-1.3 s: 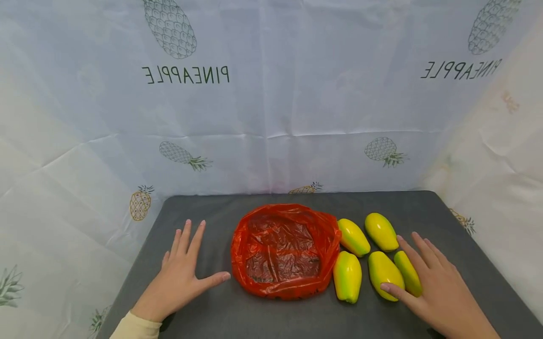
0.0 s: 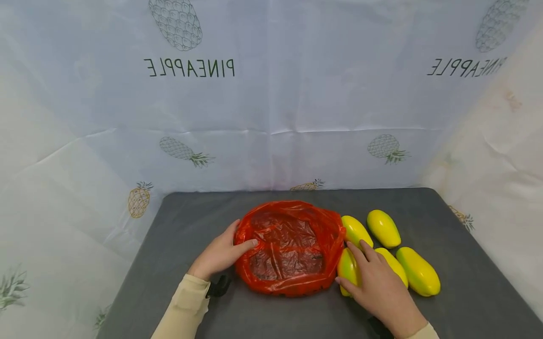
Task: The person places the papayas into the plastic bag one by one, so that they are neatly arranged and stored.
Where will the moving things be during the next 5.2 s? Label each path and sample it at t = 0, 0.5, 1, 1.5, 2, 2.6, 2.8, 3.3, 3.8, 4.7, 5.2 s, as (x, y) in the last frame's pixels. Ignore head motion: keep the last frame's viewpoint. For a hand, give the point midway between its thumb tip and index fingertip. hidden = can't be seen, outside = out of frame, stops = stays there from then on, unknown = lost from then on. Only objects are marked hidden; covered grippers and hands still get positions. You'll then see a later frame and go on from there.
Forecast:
yellow-green papaya: (347, 270) (346, 269) (352, 265) (360, 247) (325, 243) (285, 243) (279, 247) (268, 256) (265, 263) (264, 266) (270, 265)
right hand: (341, 265) (340, 267) (347, 265) (354, 246) (318, 242) (277, 244) (270, 248) (259, 260) (258, 269) (256, 273) (271, 262)

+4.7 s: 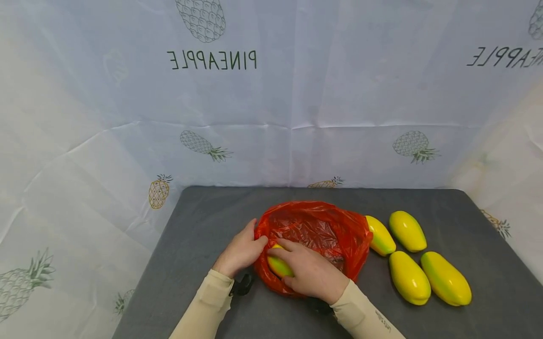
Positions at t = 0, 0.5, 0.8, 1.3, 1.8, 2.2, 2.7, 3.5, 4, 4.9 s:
yellow-green papaya: (409, 278) (409, 278) (409, 278) (409, 278) (411, 273) (411, 275) (415, 273) (389, 246) (347, 238) (295, 226)
right hand: (273, 270) (289, 260) (340, 255) (397, 274) (399, 276) (400, 279) (402, 276) (377, 252) (338, 240) (291, 231)

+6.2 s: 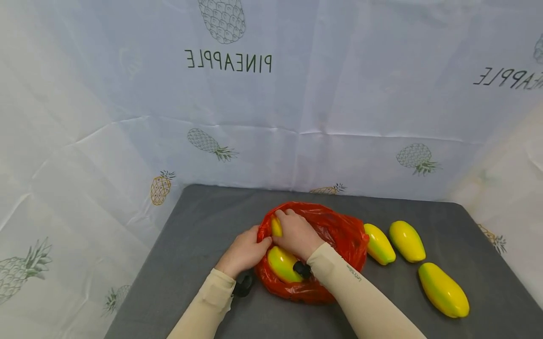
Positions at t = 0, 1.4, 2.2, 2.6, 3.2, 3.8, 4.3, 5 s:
yellow-green papaya: (278, 228) (294, 228) stops
yellow-green papaya: (444, 290) (444, 290) (441, 281) (439, 282) (439, 284) (419, 276) (369, 247) (326, 256)
right hand: (272, 228) (366, 243) (438, 277) (437, 280) (438, 284) (415, 278) (365, 250) (322, 259)

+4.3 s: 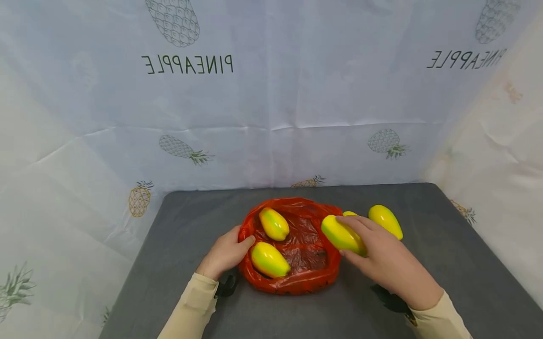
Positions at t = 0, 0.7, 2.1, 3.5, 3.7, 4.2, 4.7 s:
yellow-green papaya: (344, 235) (305, 248) (304, 268) (308, 263) stops
yellow-green papaya: (350, 215) (350, 215) (350, 215) (350, 215) (350, 215) (358, 223) (358, 224)
right hand: (340, 238) (301, 252) (302, 273) (349, 214) (351, 218) (347, 223) (345, 224)

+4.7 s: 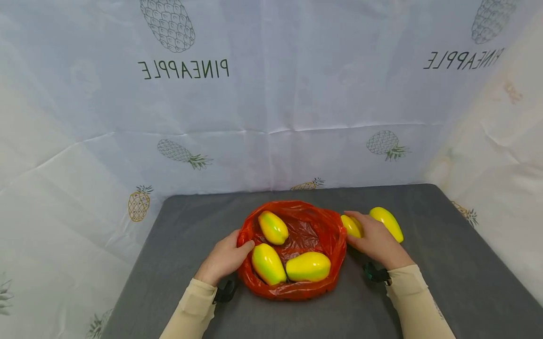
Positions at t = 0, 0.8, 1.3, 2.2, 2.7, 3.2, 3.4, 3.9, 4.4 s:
yellow-green papaya: (352, 227) (352, 228) (352, 226) (352, 207) (298, 217) (290, 221) (287, 221) (283, 227) (278, 235)
right hand: (344, 227) (345, 226) (347, 225) (347, 203) (293, 214) (285, 217) (285, 218) (282, 220) (277, 226)

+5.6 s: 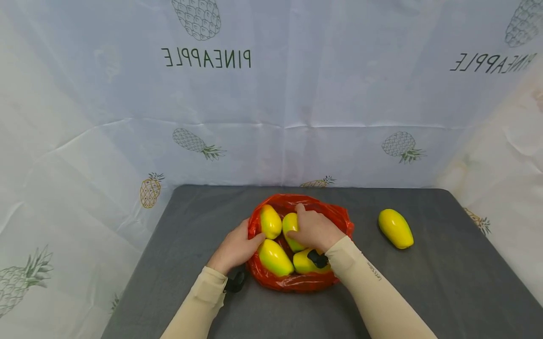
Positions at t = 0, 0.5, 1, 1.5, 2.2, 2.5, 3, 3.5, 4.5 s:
yellow-green papaya: (395, 229) (395, 229) (395, 229) (397, 222) (396, 222) (395, 222) (394, 222) (392, 220) (364, 203)
right hand: (292, 223) (320, 206) (379, 208) (393, 216) (392, 220) (394, 220) (392, 220) (387, 216) (356, 199)

